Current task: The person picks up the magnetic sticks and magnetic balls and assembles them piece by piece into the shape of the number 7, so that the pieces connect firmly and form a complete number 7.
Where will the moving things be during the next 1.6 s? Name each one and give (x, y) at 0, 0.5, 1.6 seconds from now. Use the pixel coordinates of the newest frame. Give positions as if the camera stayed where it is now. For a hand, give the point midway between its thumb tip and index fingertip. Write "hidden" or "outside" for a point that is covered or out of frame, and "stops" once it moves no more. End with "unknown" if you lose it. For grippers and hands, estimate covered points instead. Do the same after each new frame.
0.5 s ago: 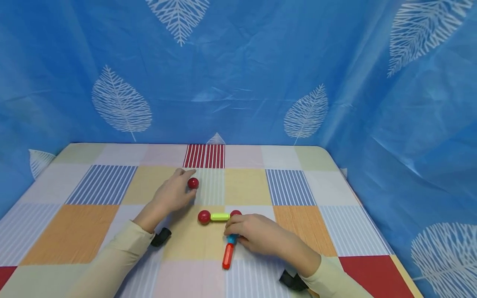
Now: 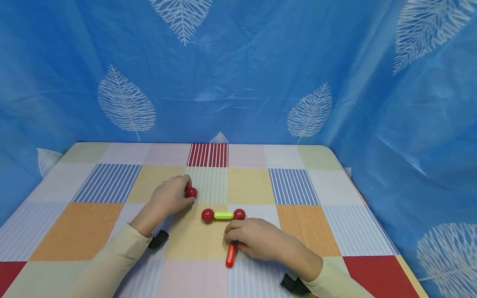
red magnetic ball: (191, 194) (185, 215) (201, 244)
left hand: (192, 196) (186, 218) (203, 248)
right hand: (232, 246) (231, 252) (231, 257)

